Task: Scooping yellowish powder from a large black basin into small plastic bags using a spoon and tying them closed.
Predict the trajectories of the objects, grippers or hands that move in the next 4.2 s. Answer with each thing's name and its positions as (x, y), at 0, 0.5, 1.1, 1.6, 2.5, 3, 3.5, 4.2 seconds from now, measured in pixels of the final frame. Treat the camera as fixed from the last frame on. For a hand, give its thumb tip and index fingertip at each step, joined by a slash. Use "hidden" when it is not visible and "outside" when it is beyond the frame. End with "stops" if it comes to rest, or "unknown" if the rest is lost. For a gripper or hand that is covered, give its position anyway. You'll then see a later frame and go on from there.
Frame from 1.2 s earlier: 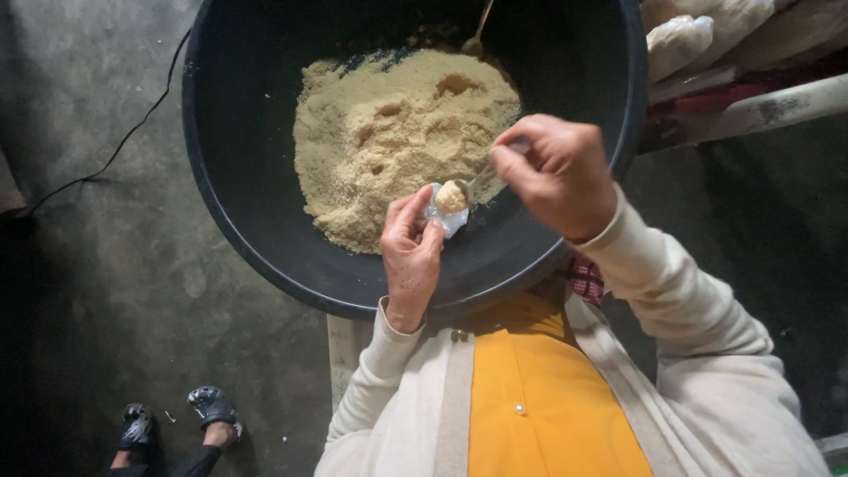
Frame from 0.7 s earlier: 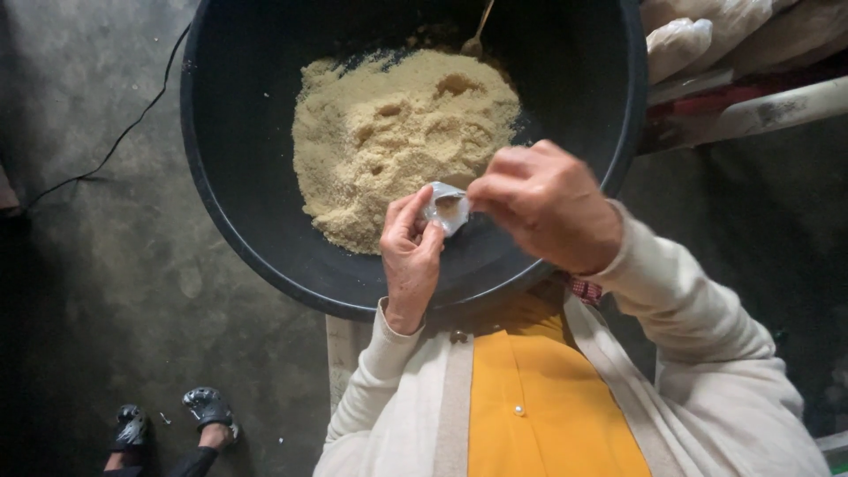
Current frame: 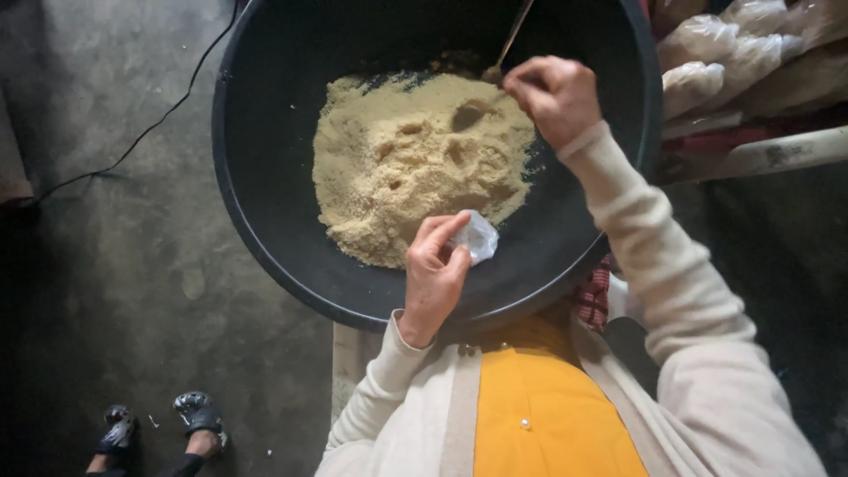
metal spoon: (490, 103) (388, 63) (360, 113) (347, 80) (334, 105) (393, 64) (377, 95) (432, 44)
small clear plastic bag: (474, 238) (463, 230) (451, 228) (449, 226) (448, 225) (453, 228) (453, 225) (459, 228)
left hand: (461, 247)/(469, 213) (454, 243)/(463, 212) (448, 238)/(458, 213) (444, 240)/(456, 214) (447, 240)/(456, 216) (450, 244)/(462, 218) stops
right hand: (506, 83)/(506, 81) (407, 52)/(396, 50) (390, 72)/(370, 84) (372, 94)/(368, 85) (345, 107)/(342, 97) (418, 43)/(402, 52) (400, 78)/(382, 86) (474, 50)/(452, 36)

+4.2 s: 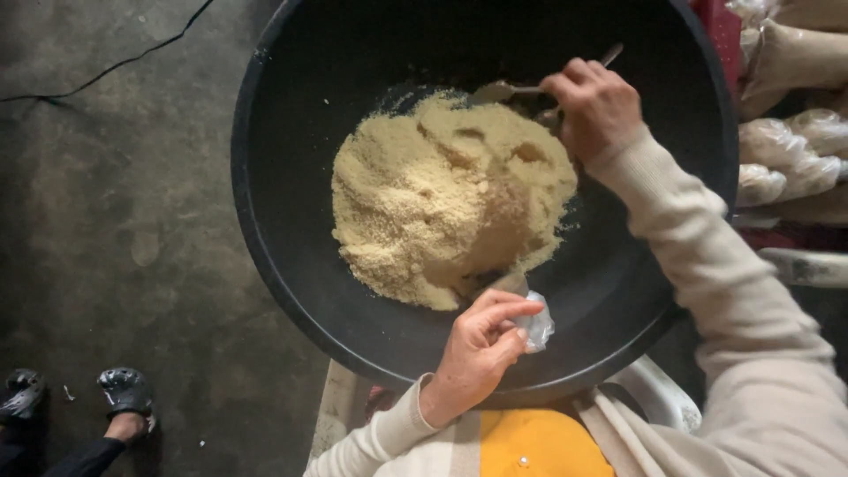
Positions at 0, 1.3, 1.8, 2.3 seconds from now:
metal spoon: (519, 90) (523, 103) (560, 104) (541, 106)
small clear plastic bag: (531, 319) (533, 316) (546, 318) (544, 304)
right hand: (564, 109)/(544, 88) (549, 114)/(551, 98) (603, 108)/(585, 96) (569, 112)/(566, 104)

